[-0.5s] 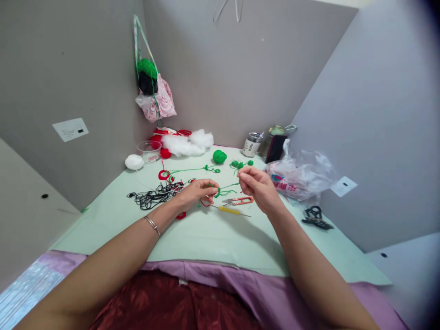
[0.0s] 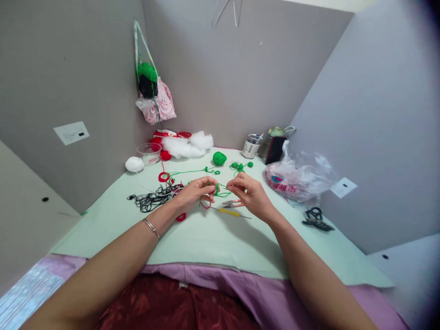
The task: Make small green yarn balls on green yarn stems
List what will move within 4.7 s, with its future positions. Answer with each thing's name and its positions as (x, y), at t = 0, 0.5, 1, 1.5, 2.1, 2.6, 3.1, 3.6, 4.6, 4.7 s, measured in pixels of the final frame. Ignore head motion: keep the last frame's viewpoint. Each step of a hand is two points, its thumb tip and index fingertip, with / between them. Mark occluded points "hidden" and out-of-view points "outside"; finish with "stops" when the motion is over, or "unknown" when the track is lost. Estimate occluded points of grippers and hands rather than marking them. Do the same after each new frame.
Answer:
small green and red crocheted piece: (216, 190) (217, 190) (218, 192) (217, 201) (214, 196) (215, 200) (214, 191) (213, 181) stops
green yarn strand: (224, 192) (225, 192) (223, 195) (209, 207) (207, 203) (207, 207) (227, 191) (222, 194) stops
left hand: (218, 187)/(217, 187) (219, 188)/(218, 188) (219, 189)/(218, 190) (221, 198)/(219, 198) (218, 194)/(216, 195) (219, 197)/(217, 198) (218, 189)/(219, 187) (217, 184)/(213, 185) stops
right hand: (229, 187)/(227, 190) (230, 187)/(228, 192) (224, 189)/(222, 188) (222, 193)/(218, 196) (222, 188)/(218, 189) (223, 185)/(222, 190) (241, 174)/(240, 173) (227, 187)/(224, 189) (226, 190)/(224, 194) (226, 189)/(223, 194)

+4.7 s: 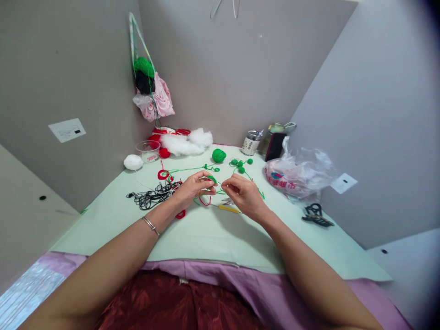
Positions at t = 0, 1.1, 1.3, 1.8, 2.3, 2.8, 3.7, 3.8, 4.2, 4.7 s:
small green and red crocheted piece: (212, 179) (213, 184) (214, 185) (214, 185) (218, 198) (219, 201) (202, 177) (203, 178) (208, 180) (211, 183)
orange thread snips: (228, 202) (228, 202) (228, 202) (228, 202) (228, 202) (228, 202) (233, 200) (233, 201) (236, 176) (223, 188)
green yarn strand: (220, 192) (219, 193) (220, 193) (218, 195) (221, 206) (229, 191) (222, 192) stops
left hand: (216, 182)/(213, 180) (218, 187)/(216, 185) (218, 187)/(216, 186) (219, 186)/(217, 187) (223, 205)/(220, 203) (225, 203)/(223, 203) (204, 172)/(203, 172) (206, 175)/(205, 173) (214, 184)/(215, 177) (218, 187)/(219, 181)
right hand: (225, 186)/(222, 191) (224, 187)/(218, 188) (221, 186)/(221, 189) (222, 191)/(216, 182) (222, 186)/(223, 190) (235, 172)/(238, 178) (235, 200)/(233, 195) (237, 203)/(235, 199) (234, 175)/(228, 181) (219, 187)/(219, 194)

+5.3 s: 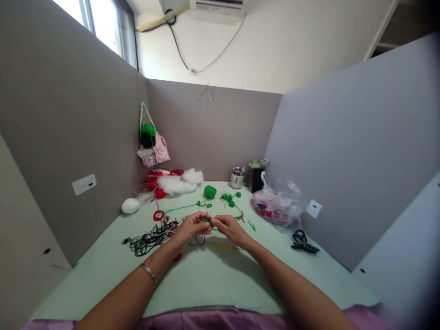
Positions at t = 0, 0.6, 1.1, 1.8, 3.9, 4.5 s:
small green and red crocheted piece: (206, 221) (206, 225) (186, 219) stops
orange thread snips: (214, 224) (213, 220) (222, 242) stops
tangled black yarn pile: (146, 241) (146, 241) (146, 241) (146, 241) hidden (113, 234)
black yarn strand: hidden hidden hidden hidden (219, 179) (213, 206)
left hand: (211, 223)/(211, 219) (211, 222)/(210, 222) (183, 198)/(181, 197) (160, 193)/(159, 192) unknown
right hand: (211, 220)/(214, 231) (209, 226)/(214, 230) (222, 232)/(224, 239) (207, 213)/(204, 215) (232, 153)/(225, 158) (233, 183)/(230, 186)

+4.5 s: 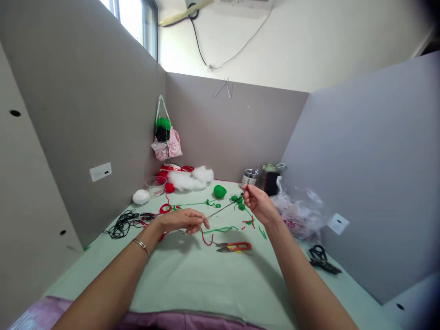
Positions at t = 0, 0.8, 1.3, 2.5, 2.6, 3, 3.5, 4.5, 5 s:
black yarn strand: (224, 207) (211, 191) (207, 213) (224, 210) (222, 210) (205, 221) (195, 192) (204, 212) (207, 208)
left hand: (204, 219)/(208, 227) (158, 184)/(159, 185) (197, 201)/(196, 195) (212, 217)/(213, 221) (210, 215)/(211, 216) (206, 210)/(204, 208) (156, 182)/(156, 182) (205, 206)/(209, 210) (204, 208)/(208, 210)
right hand: (248, 186)/(244, 188) (268, 188)/(269, 192) (223, 204)/(217, 210) (240, 192)/(239, 191) (239, 193)/(239, 191) (207, 220)/(207, 219) (239, 193)/(241, 197) (217, 218)/(211, 214) (217, 206)/(217, 205)

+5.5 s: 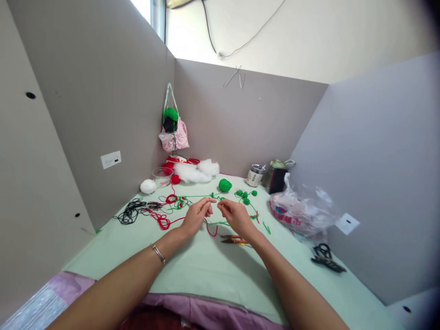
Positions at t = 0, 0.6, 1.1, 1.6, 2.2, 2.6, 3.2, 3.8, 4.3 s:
black yarn strand: (212, 205) (213, 206) (214, 206) (216, 204) (217, 203) (214, 207) (220, 195) (226, 186) (233, 188)
left hand: (212, 203)/(217, 204) (215, 207)/(222, 203) (215, 208)/(222, 206) (213, 208)/(222, 204) (213, 208)/(221, 203) (215, 206)/(214, 204) (206, 198)/(204, 200) (188, 186)/(187, 186) (190, 189)/(186, 190)
right hand: (220, 206)/(218, 210) (218, 205)/(213, 207) (218, 206)/(213, 208) (218, 205)/(215, 208) (218, 205)/(218, 209) (217, 207)/(216, 210) (233, 197)/(232, 200) (262, 188)/(265, 190) (282, 186)/(283, 187)

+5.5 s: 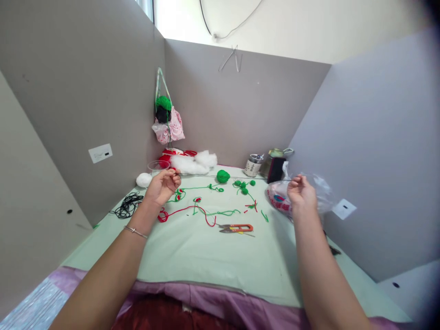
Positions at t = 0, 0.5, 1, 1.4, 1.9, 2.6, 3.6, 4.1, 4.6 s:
black yarn strand: (235, 177) (237, 175) (236, 194) (213, 205) (220, 205) (229, 200) (197, 194) (223, 203) (221, 204)
left hand: (173, 174)/(171, 172) (167, 172)/(164, 170) (178, 177)/(176, 176) (205, 197)/(205, 198) (205, 194)/(204, 194) (201, 189)/(203, 192) (193, 180)/(194, 179) (200, 194)/(201, 195) (198, 186)/(193, 187)
right hand: (303, 177)/(304, 177) (309, 178)/(311, 177) (301, 175)/(304, 177) (213, 192)/(214, 194) (221, 192)/(219, 199) (235, 181)/(235, 187) (204, 215)/(205, 222) (226, 189)/(225, 196) (225, 191)/(225, 197)

